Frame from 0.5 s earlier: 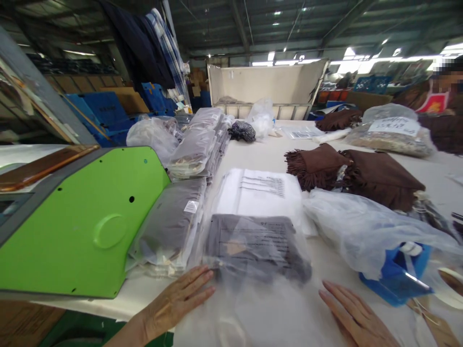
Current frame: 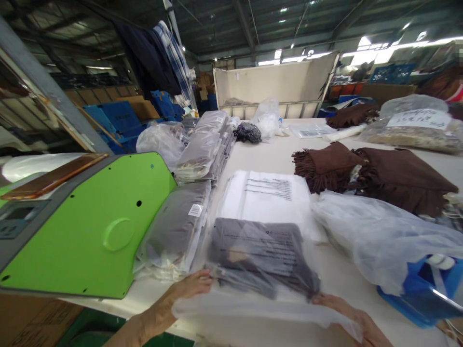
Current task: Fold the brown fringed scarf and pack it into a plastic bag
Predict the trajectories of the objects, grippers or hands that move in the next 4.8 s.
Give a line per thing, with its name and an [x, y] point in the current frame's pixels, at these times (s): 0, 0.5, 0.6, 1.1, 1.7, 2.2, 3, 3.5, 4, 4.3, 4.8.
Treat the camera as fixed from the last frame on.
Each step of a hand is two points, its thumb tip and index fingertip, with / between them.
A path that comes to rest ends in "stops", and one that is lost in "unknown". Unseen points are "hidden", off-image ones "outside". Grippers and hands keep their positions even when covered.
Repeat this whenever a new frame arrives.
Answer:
clear plastic bag with dark folded fabric: [257, 264] [258, 263] [259, 262] [257, 260] [255, 257] [260, 255] [258, 249] [255, 251] [255, 256] stops
strip of clear tape: hidden hidden hidden hidden hidden hidden [453, 303] outside [329, 282] [287, 253] [296, 243]
left hand: [192, 306]/[210, 289] [203, 263]/[206, 268] [205, 260]/[204, 270] [205, 259]/[201, 251] [264, 291]/[275, 265] [259, 280]/[274, 264] [264, 282]/[275, 265] [264, 282]/[274, 264] [261, 284]/[273, 264] stops
right hand: [327, 323]/[311, 307] [329, 297]/[315, 287] [327, 293]/[312, 278] [320, 282]/[310, 278] [311, 275]/[314, 284] [335, 277]/[338, 284] outside/[447, 314] [438, 336]/outside [314, 267]/[319, 279] [294, 246]/[295, 254] [303, 245]/[300, 247]

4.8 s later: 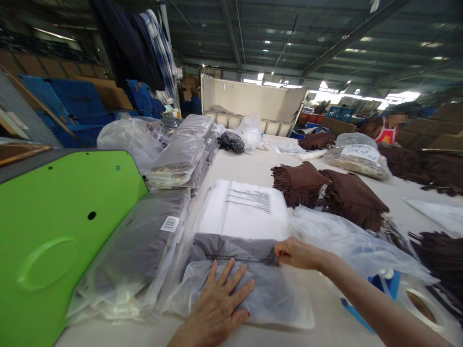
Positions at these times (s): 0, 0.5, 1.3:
right hand: [282, 262]/[280, 264] [285, 259]/[290, 266] [283, 245]/[285, 249]

